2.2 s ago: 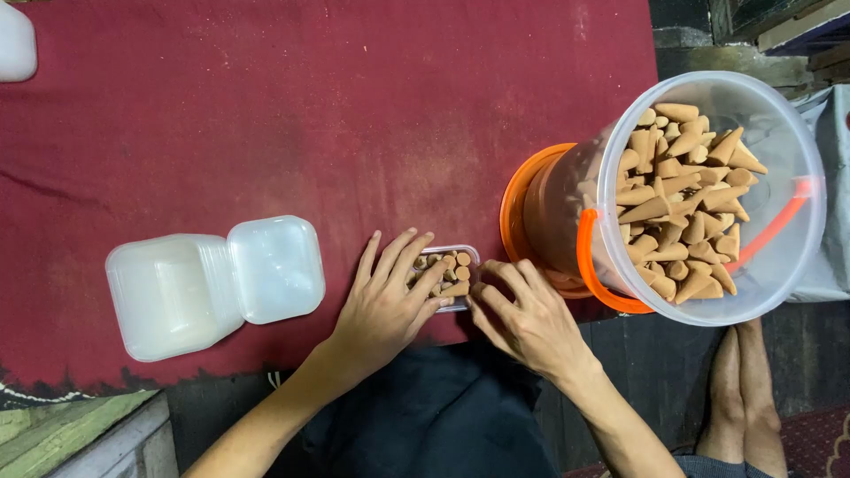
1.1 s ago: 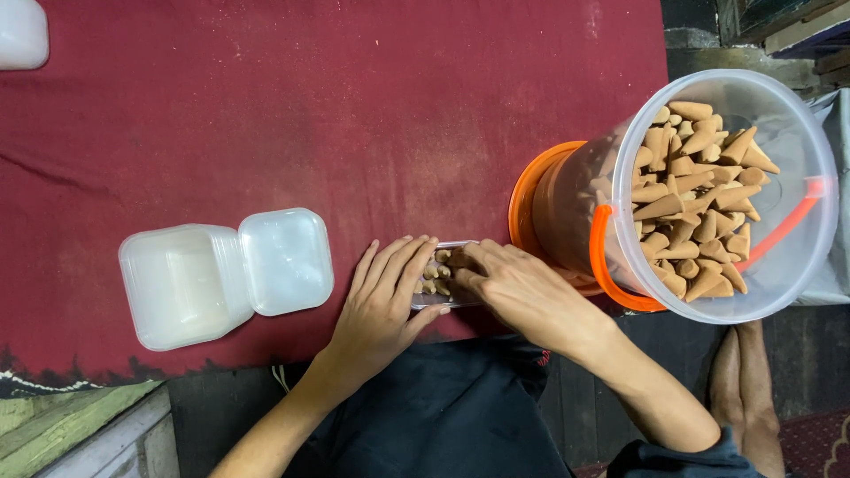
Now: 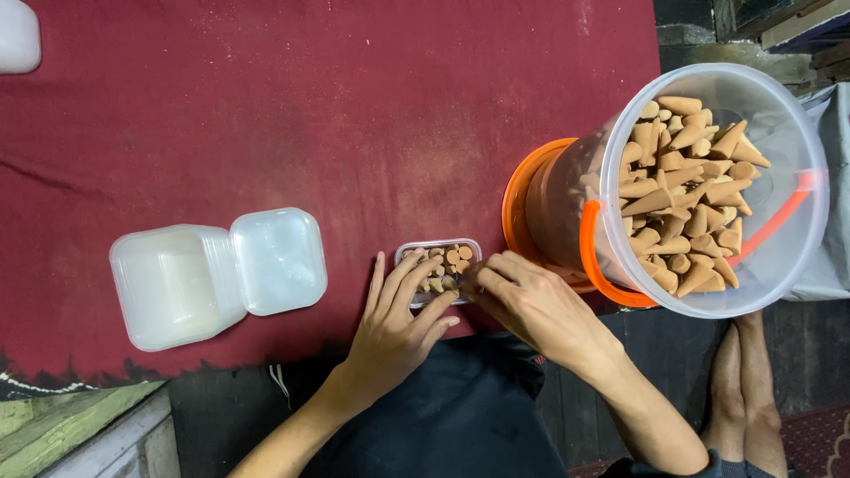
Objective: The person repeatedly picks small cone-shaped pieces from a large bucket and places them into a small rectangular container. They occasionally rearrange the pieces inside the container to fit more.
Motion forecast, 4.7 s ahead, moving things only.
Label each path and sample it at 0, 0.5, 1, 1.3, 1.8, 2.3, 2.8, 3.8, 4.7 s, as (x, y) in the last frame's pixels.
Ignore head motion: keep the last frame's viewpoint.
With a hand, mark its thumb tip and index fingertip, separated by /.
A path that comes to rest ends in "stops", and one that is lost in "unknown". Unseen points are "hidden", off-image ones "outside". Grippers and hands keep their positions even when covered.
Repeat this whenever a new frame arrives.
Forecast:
left hand: (456, 315)/(454, 292) (450, 314)/(449, 293) (450, 313)/(450, 289) (443, 303)/(441, 291) (448, 291)/(444, 286) (453, 289)/(446, 288) (464, 302)/(448, 273) (441, 307)/(440, 245) (511, 316)/(508, 273)
right hand: (473, 297)/(478, 288) (485, 289)/(472, 269) (475, 306)/(479, 285) (476, 302)/(477, 279) (471, 300)/(476, 290) (493, 290)/(470, 278) (494, 291)/(466, 274) (509, 293)/(463, 271) (711, 389)/(713, 367)

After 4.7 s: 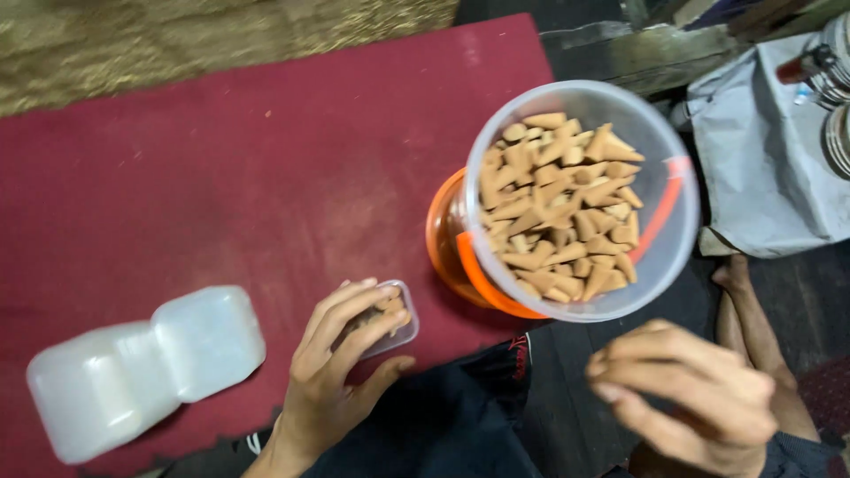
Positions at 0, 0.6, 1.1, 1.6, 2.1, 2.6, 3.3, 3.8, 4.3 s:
tan incense cone: hidden hidden hidden hidden hidden hidden (592, 244) (474, 264) (471, 244)
left hand: (412, 356)/(400, 316) (529, 269)/(530, 239) (552, 237)/(556, 215) (531, 228)/(530, 200) (548, 266)/(542, 260) (534, 262)/(514, 277) (622, 248)/(613, 230) (484, 274)/(485, 248) (474, 246)/(486, 210)
right hand: (601, 394)/(600, 372) (604, 252)/(603, 248) (597, 248)/(592, 259) (541, 293)/(573, 283) (640, 256)/(648, 246) (657, 220)/(656, 194) (629, 231)/(629, 209) (613, 235)/(629, 222) (621, 240)/(638, 242)

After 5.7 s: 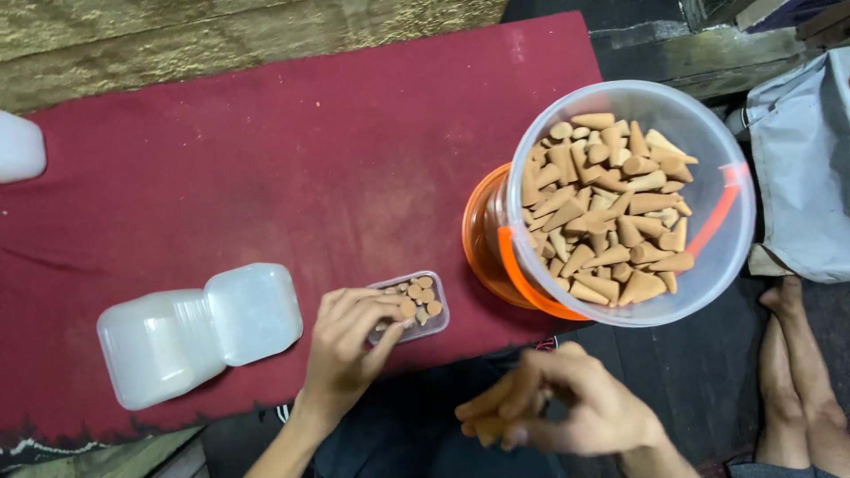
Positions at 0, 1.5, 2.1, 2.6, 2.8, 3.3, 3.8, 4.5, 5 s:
tan incense cone: (406, 308) (379, 326) (372, 314) (372, 314) (372, 314) hidden hidden hidden hidden
small bunch of tan incense cones: (489, 412) (425, 326) (416, 324) (421, 319) (419, 321) hidden hidden hidden hidden
left hand: (404, 316)/(399, 320) (413, 331)/(409, 319) (405, 332)/(405, 318) (402, 347)/(389, 330) (413, 349)/(398, 327) (388, 344)/(374, 319) (396, 344)/(381, 310) (402, 336)/(383, 301) (408, 346)/(399, 325)
right hand: (502, 438)/(517, 417) (433, 334)/(427, 327) (421, 333)/(418, 337) (424, 341)/(425, 333) (419, 340)/(421, 336) (400, 311)/(415, 301) (410, 324)/(417, 306) (412, 327)/(424, 319) (418, 323)/(429, 319)

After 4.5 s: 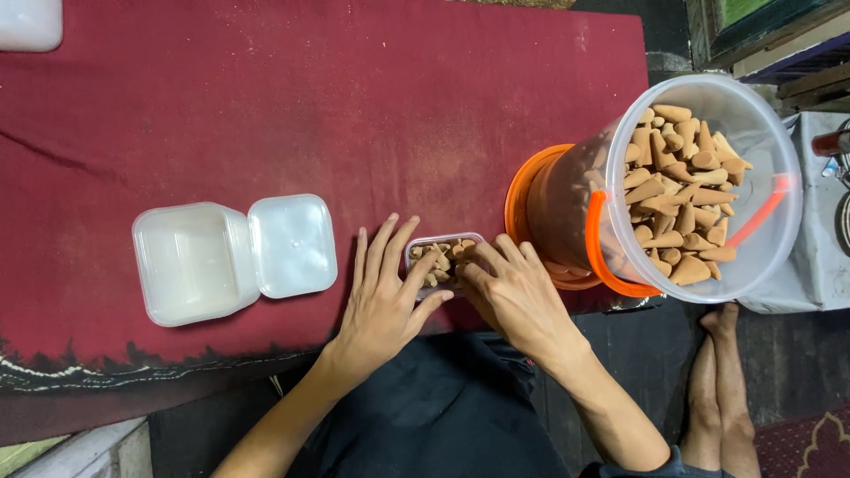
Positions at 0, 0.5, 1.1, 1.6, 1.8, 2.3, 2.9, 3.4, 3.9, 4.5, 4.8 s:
left hand: (453, 289)/(437, 253) (458, 300)/(449, 280) (439, 296)/(433, 277) (435, 293)/(421, 251) (435, 294)/(420, 250) (436, 294)/(422, 251) (437, 294)/(422, 250) (437, 293)/(424, 252) (431, 279)/(423, 254) (442, 279)/(439, 254) (441, 282)/(436, 251)
right hand: (458, 284)/(470, 278) (462, 281)/(474, 279) (484, 258)/(482, 252) (450, 257)/(451, 256) (449, 261)/(451, 253) (448, 261)/(441, 249) (445, 262)/(438, 249) (463, 265)/(459, 258) (477, 260)/(472, 252) (455, 267)/(458, 263) (457, 271)/(460, 269)

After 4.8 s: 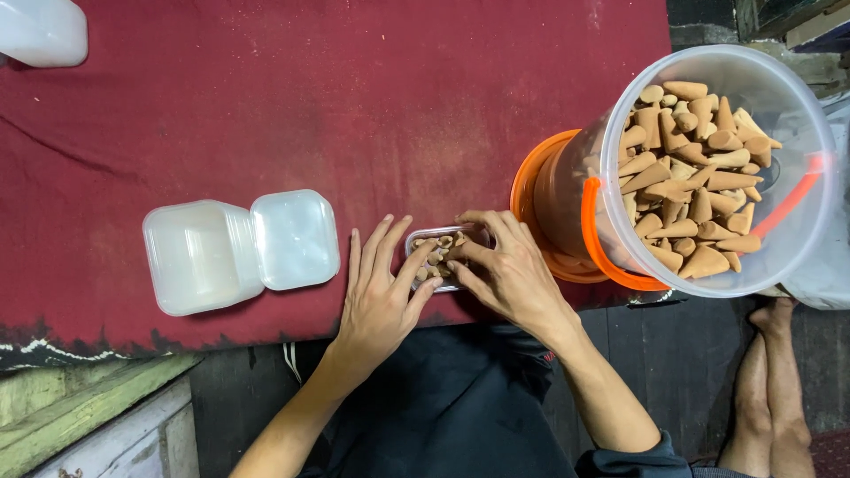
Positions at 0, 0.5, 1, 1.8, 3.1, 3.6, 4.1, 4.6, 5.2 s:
left hand: (438, 276)/(432, 245) (432, 289)/(425, 266) (446, 268)/(439, 237) (432, 247)/(435, 237) (425, 265)/(423, 260) (433, 280)/(426, 269) (435, 280)/(428, 269) (437, 288)/(432, 278) (447, 292)/(442, 271)
right hand: (454, 264)/(458, 262) (460, 258)/(461, 251) (462, 249)/(454, 243) (452, 244)/(452, 240) (444, 256)/(444, 249) (452, 268)/(458, 267) (457, 265)/(455, 257) (500, 278)/(486, 274) (475, 294)/(469, 274)

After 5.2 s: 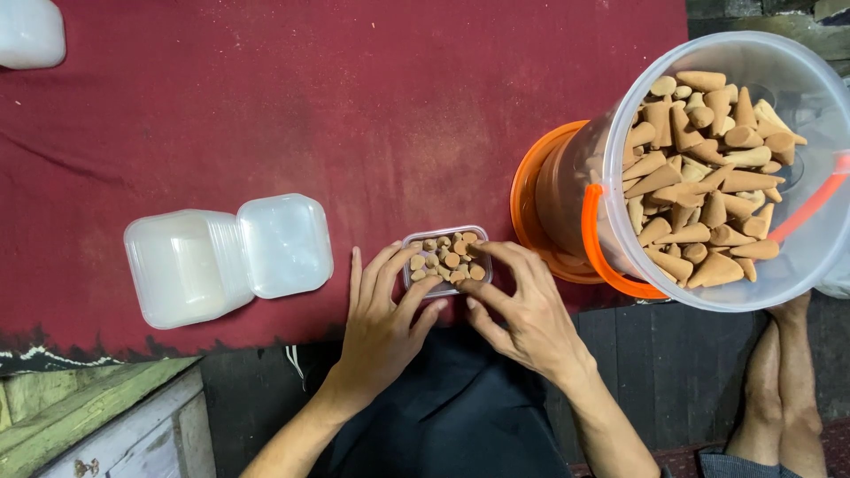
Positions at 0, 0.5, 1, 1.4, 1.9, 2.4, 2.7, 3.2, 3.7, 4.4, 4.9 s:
left hand: (441, 299)/(436, 277) (453, 273)/(450, 263) (458, 271)/(453, 268) (456, 270)/(453, 270) (457, 269)/(456, 268) (439, 264)/(438, 255) (434, 263)/(442, 259) (444, 274)/(443, 275) stops
right hand: (470, 302)/(464, 280) (483, 265)/(479, 255) (478, 268)/(490, 265) (484, 262)/(478, 254) (477, 261)/(459, 249) (480, 262)/(466, 249) (474, 275)/(461, 269) (472, 277)/(463, 271) (468, 273)/(466, 265) (469, 268)/(465, 257) (466, 276)/(455, 254)

